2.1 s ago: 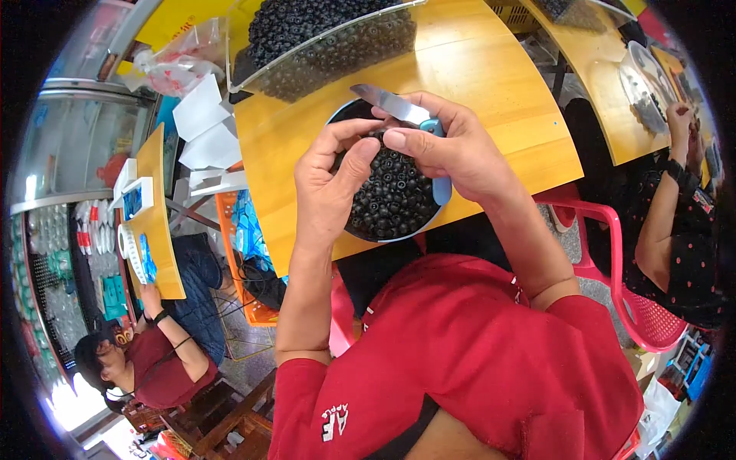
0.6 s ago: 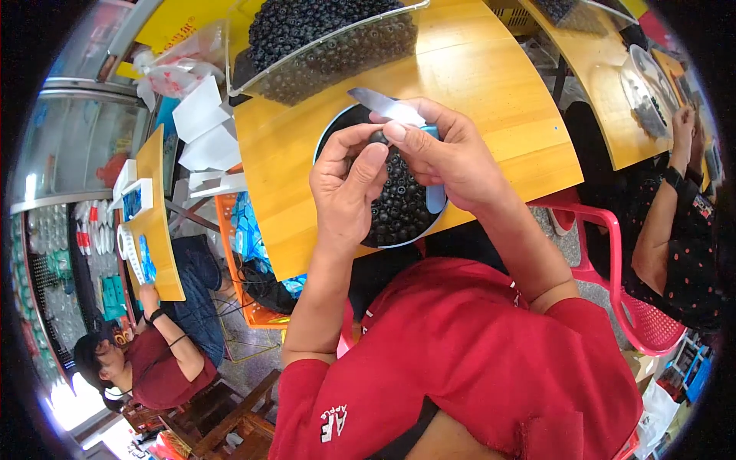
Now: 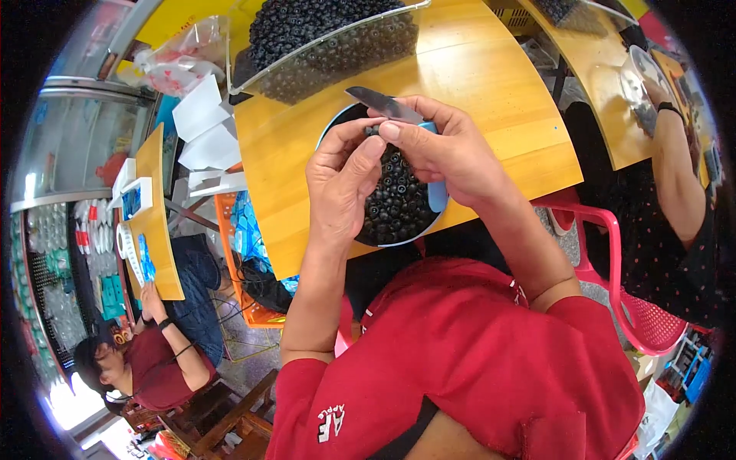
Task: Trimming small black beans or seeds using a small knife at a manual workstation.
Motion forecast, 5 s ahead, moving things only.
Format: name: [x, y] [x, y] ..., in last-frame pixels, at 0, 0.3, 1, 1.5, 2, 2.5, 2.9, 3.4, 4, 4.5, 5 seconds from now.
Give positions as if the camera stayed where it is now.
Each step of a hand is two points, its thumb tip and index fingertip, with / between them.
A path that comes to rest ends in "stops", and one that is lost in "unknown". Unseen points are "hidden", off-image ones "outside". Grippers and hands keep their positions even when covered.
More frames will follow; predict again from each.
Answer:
small knife with blue handle: [416, 118] [418, 118] [415, 114] [386, 119] [389, 115] [386, 113] [387, 119] [381, 129] [368, 124] [356, 134] [364, 138]
small black bead: [375, 131] [375, 139] [384, 132] [371, 132] [373, 132] [365, 128] [363, 131] [361, 137] [341, 130] [333, 143] [336, 138]
left hand: [373, 140]/[376, 123] [394, 145]/[391, 125] [387, 145]/[382, 127] [364, 136]/[366, 123] [367, 139]/[366, 124] [361, 137]/[359, 120] [362, 139]/[358, 121] [362, 143]/[357, 129] [340, 139]/[340, 120] [325, 155]/[324, 134] [325, 147]/[348, 149]
right hand: [391, 126]/[379, 115] [391, 130]/[383, 116] [391, 124]/[383, 114] [396, 120]/[372, 111] [397, 119]/[375, 115] [388, 119]/[368, 110] [391, 120]/[368, 111] [385, 129]/[363, 117] [372, 126]/[347, 111] [358, 135]/[337, 126] [371, 140]/[344, 125]

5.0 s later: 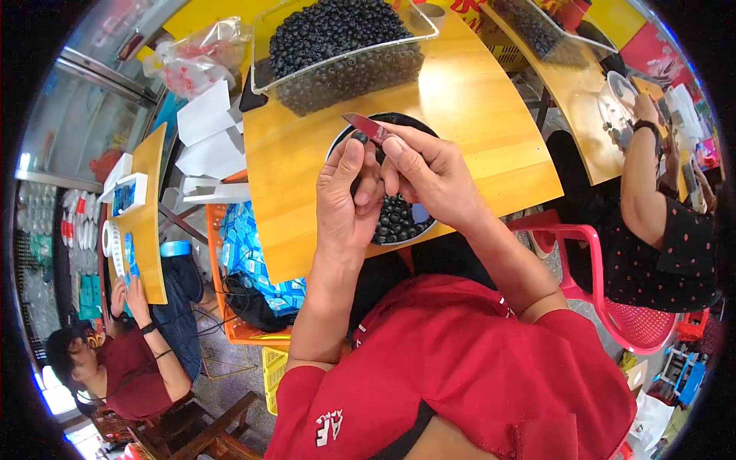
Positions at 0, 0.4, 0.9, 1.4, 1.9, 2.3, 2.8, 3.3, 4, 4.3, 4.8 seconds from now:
small knife with blue handle: [386, 138] [405, 135] [408, 139] [401, 144] [405, 138] [409, 136] [426, 129] [422, 127] [400, 131] [395, 135] [385, 135]
small black bead: [359, 138] [371, 133] [375, 139] [366, 149] [371, 142] [377, 137] [393, 139] [385, 136] [377, 144] [369, 145] [363, 145]
left hand: [349, 144]/[368, 149] [358, 141]/[377, 147] [365, 143]/[378, 129] [354, 157]/[365, 137] [359, 151]/[375, 137] [362, 145]/[378, 133] [382, 144]/[398, 132] [370, 137]/[386, 153] [362, 142]/[376, 137] [354, 143]/[374, 135] [353, 148]/[366, 135]
right hand: [394, 139]/[368, 127] [410, 135]/[378, 121] [414, 141]/[382, 120] [404, 146]/[371, 132] [411, 141]/[378, 129] [417, 138]/[388, 122] [405, 131]/[383, 121] [403, 125]/[383, 121] [399, 134]/[371, 126] [405, 133]/[369, 123] [394, 134]/[361, 127]

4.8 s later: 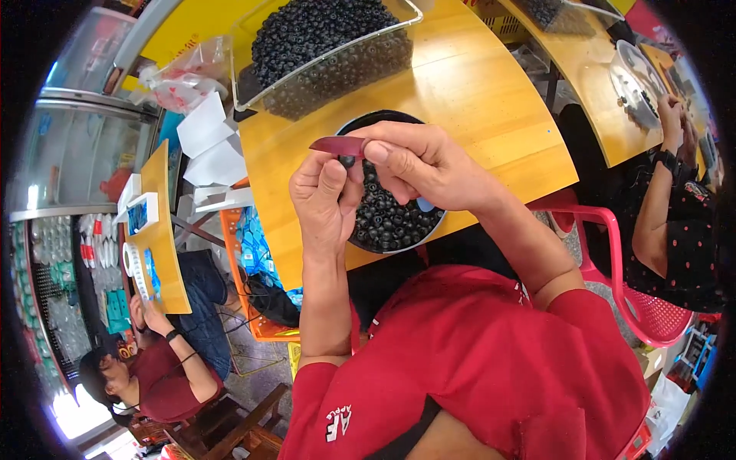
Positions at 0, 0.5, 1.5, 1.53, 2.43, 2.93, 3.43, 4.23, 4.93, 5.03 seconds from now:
small knife with blue handle: [366, 148] [381, 137] [388, 143] [388, 143] [393, 144] [391, 140] [404, 137] [411, 129] [388, 133] [382, 144]
small black bead: [346, 160] [353, 144] [366, 153] [366, 153] [365, 153] [373, 154] [373, 156] [364, 150] [364, 145] [364, 151]
left hand: [334, 166]/[349, 147] [352, 156]/[346, 136] [368, 160]/[358, 154] [368, 161]/[358, 154] [366, 160]/[353, 153] [373, 162]/[361, 154] [374, 166]/[361, 155] [358, 157]/[361, 141] [357, 154]/[363, 140] [352, 155]/[355, 141]
right hand: [374, 148]/[340, 142] [388, 134]/[364, 131] [394, 137]/[374, 148] [394, 136]/[375, 147] [397, 145]/[374, 148] [394, 139]/[370, 143] [382, 142]/[365, 143] [384, 133]/[379, 128] [394, 134]/[367, 124] [388, 144]/[361, 127]

